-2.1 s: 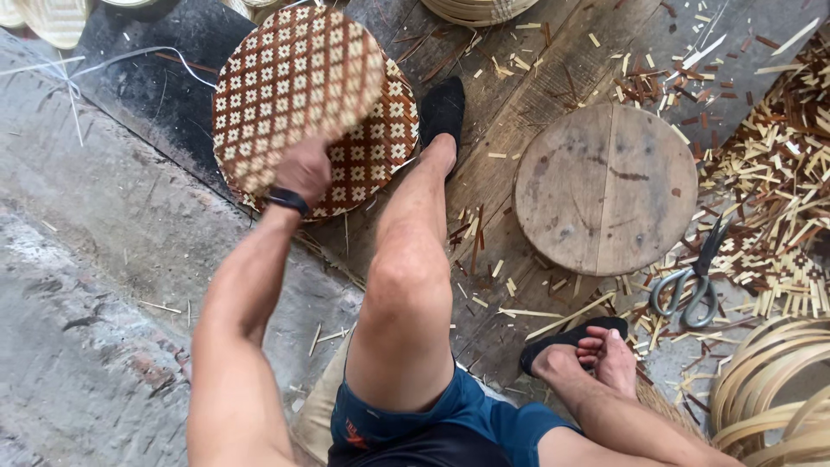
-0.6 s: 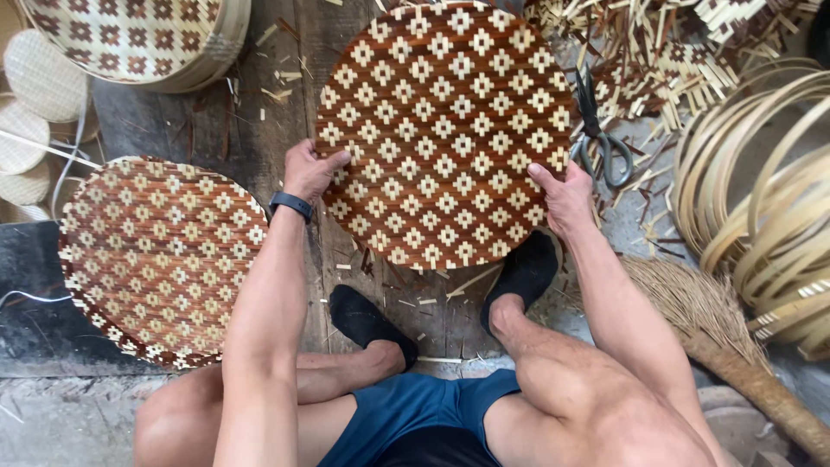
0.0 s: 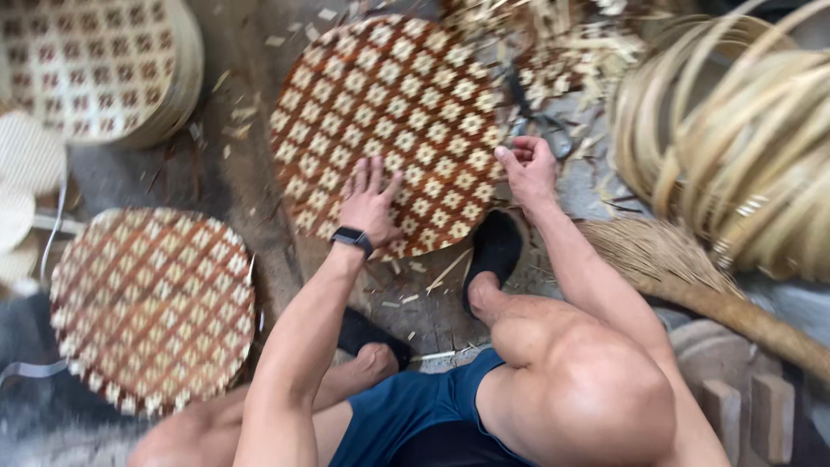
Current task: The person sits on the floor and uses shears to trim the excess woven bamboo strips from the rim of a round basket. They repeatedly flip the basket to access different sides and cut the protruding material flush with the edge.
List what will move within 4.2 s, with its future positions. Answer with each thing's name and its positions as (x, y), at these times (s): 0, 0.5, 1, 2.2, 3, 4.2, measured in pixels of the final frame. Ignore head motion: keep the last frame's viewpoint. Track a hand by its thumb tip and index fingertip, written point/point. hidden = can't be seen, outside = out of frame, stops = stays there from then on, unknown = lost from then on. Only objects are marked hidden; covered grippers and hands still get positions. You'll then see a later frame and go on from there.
bamboo hoop: hidden hidden hidden (487, 297) (495, 301) (486, 239)
left hand: (398, 235)/(400, 169) (413, 242)/(410, 171) (436, 185)/(417, 126) (362, 184)/(385, 232) (347, 178)/(378, 226) (327, 184)/(353, 229)

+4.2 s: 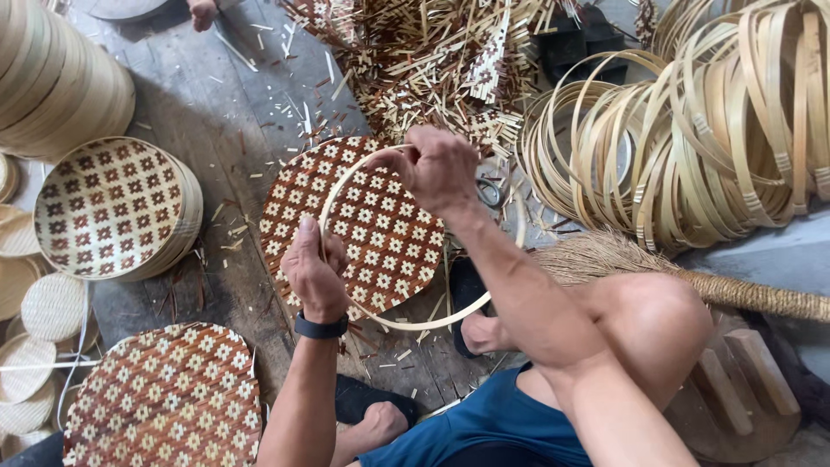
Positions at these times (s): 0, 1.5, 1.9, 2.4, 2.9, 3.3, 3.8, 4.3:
bamboo hoop: (421, 237) (314, 164) (283, 167) (279, 184) (285, 197) (300, 203) (309, 209) (338, 240)
left hand: (300, 222)/(324, 254) (193, 245)/(224, 260) (197, 266)/(232, 272) (184, 271)/(215, 278) (181, 267)/(213, 276) (179, 264)/(211, 278) (181, 259)/(209, 276) (211, 245)/(231, 276)
right hand: (387, 161)/(424, 165) (442, 139)/(420, 131) (402, 205)/(382, 241) (407, 199)/(391, 244) (413, 202)/(402, 249) (423, 181)/(423, 228) (429, 175)/(425, 216) (435, 156)/(408, 175)

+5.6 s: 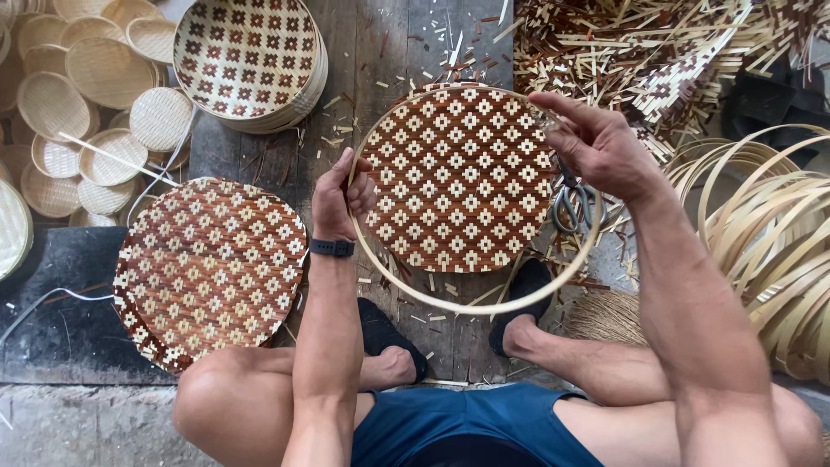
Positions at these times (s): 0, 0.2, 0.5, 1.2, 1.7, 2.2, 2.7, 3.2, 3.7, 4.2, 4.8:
bamboo hoop: (475, 200) (468, 190) (465, 194) (470, 202) (471, 150) (456, 158) (450, 187) (448, 193) (447, 187) stops
left hand: (342, 152)/(365, 168) (335, 163)/(355, 183) (326, 166)/(346, 191) (336, 136)/(343, 172) (318, 139)/(335, 167) (341, 160)/(349, 156) (371, 195)/(366, 173) (374, 199)/(367, 187) (372, 191)/(365, 182) stops
right hand: (548, 143)/(534, 102) (546, 156)/(535, 137) (545, 168)/(534, 140) (557, 139)/(541, 107) (607, 104)/(603, 146) (552, 162)/(558, 150) (527, 191)/(533, 182) (524, 193)/(530, 189) (520, 189)/(525, 185) (519, 191)/(524, 189) (503, 183)/(518, 171)

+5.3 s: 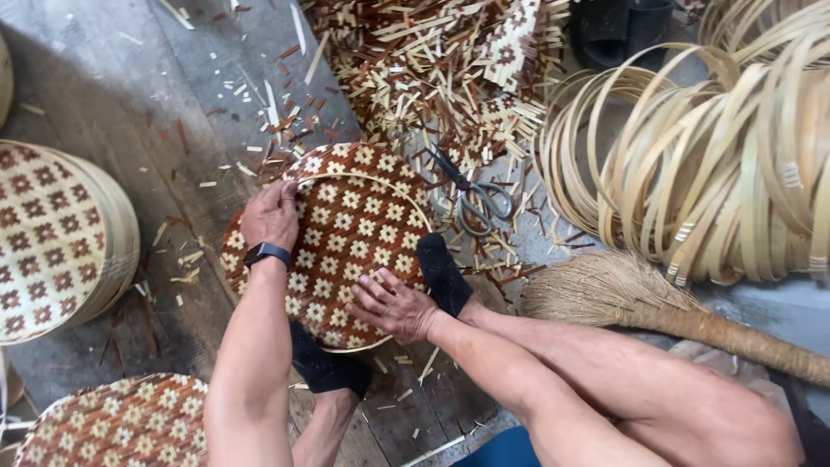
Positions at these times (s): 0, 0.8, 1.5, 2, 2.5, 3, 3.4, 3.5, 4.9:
round brown and cream woven mat: (340, 249) (335, 246) (339, 265) (337, 272) (343, 275) (343, 275) (344, 279) (347, 281) (359, 283)
bamboo hoop: (348, 261) (345, 260) (349, 269) (344, 272) (348, 274) (348, 274) (348, 279) (351, 280) (363, 280)
left hand: (293, 185)/(287, 184) (290, 177)/(282, 179) (287, 189)/(293, 196) (286, 192)/(289, 205) (294, 194)/(295, 211) (296, 195)/(297, 210) (301, 199)/(290, 210) (304, 197)/(278, 202) (271, 317)/(290, 331)
right hand: (380, 323)/(343, 303) (337, 343)/(331, 319) (315, 184)/(315, 186) (345, 195)/(341, 197) (383, 193)/(394, 205) (373, 184)/(388, 203) (352, 184)/(365, 174) (288, 180)/(290, 178) (250, 298)/(291, 260)

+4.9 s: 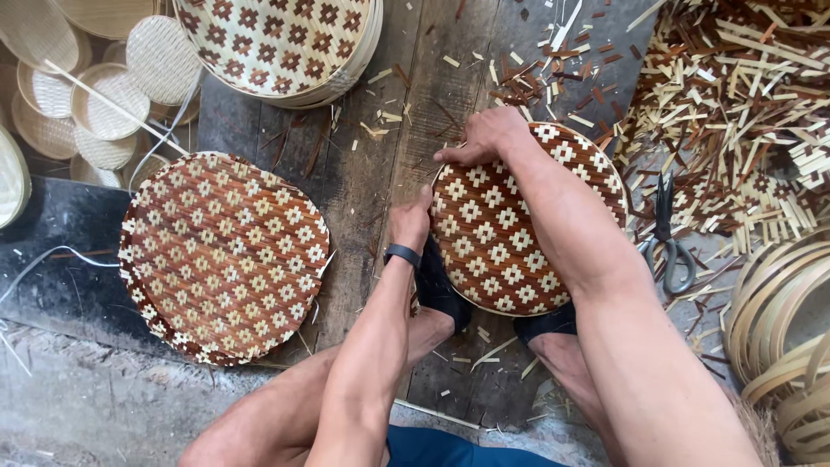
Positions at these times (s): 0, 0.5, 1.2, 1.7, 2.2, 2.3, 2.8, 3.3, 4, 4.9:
round brown and cream woven mat: (523, 221) (504, 200) (524, 222) (583, 169) (533, 226) (530, 224) (532, 225) (538, 227) (534, 216) (526, 220)
bamboo hoop: (527, 219) (504, 200) (524, 222) (583, 169) (532, 229) (530, 227) (532, 226) (538, 228) (533, 217) (525, 222)
metal shears: (665, 239) (665, 239) (665, 239) (665, 239) (665, 239) (665, 239) (665, 239) (665, 239) (668, 250) (630, 258)
left hand: (428, 188)/(427, 210) (408, 187)/(402, 188) (426, 201)/(424, 206) (421, 173)/(445, 157) (433, 203)/(422, 194) (430, 206)/(414, 200) (516, 259)/(469, 217) (506, 245)/(486, 204) (591, 250)/(558, 187) (585, 256)/(550, 190)
right hand: (435, 161)/(489, 155) (550, 158)/(559, 149) (622, 280)/(632, 270) (740, 226)/(717, 230) (664, 253)/(648, 251) (644, 245)/(643, 242) (559, 219)/(559, 167) (563, 233)/(579, 187) (645, 269)/(652, 256) (606, 271)/(604, 281)

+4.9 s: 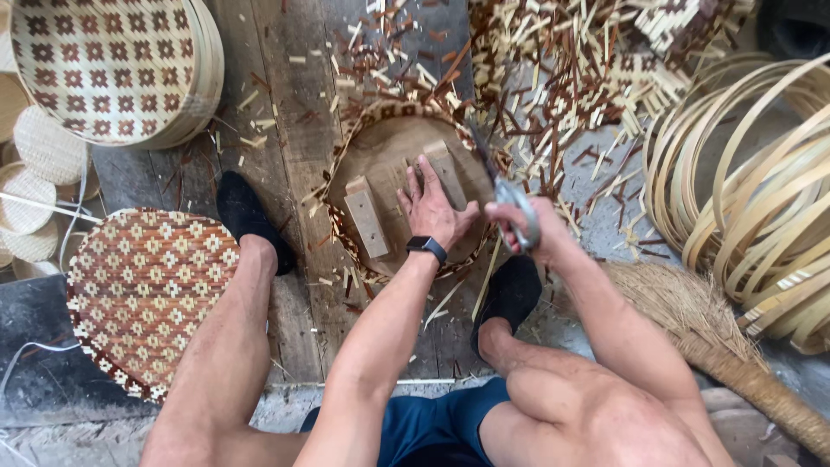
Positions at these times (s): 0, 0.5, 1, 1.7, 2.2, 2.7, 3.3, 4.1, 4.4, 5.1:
round brown and cream woven mat: (411, 191) (410, 197) (413, 200) (414, 196) (416, 199) (414, 203) (417, 205) (417, 211) stops
bamboo hoop: (411, 193) (410, 199) (413, 201) (417, 198) (418, 200) (416, 204) (419, 207) (419, 212) stops
round wooden mold with handles: (410, 195) (408, 200) (411, 202) (417, 196) (418, 200) (416, 203) (419, 207) (418, 212) stops
metal shears: (503, 195) (507, 179) (501, 165) (517, 175) (524, 163) (508, 157) (519, 169) (500, 155) (519, 168) (486, 156)
left hand: (477, 206)/(416, 156) (463, 234)/(431, 169) (464, 239)/(433, 172) (446, 249)/(442, 201) (431, 255)/(445, 212) (422, 262)/(443, 222) (422, 264)/(446, 225) (407, 268)/(438, 238) (437, 248)/(408, 207) (463, 180)/(389, 182)
right hand: (487, 214)/(494, 224) (513, 197)/(544, 184) (508, 173)/(530, 161) (524, 184)/(544, 190) (535, 172)/(552, 175) (531, 171)/(542, 167) (531, 177)/(549, 180) (506, 159)/(524, 150) (536, 174)/(553, 170) (499, 165)/(524, 153)

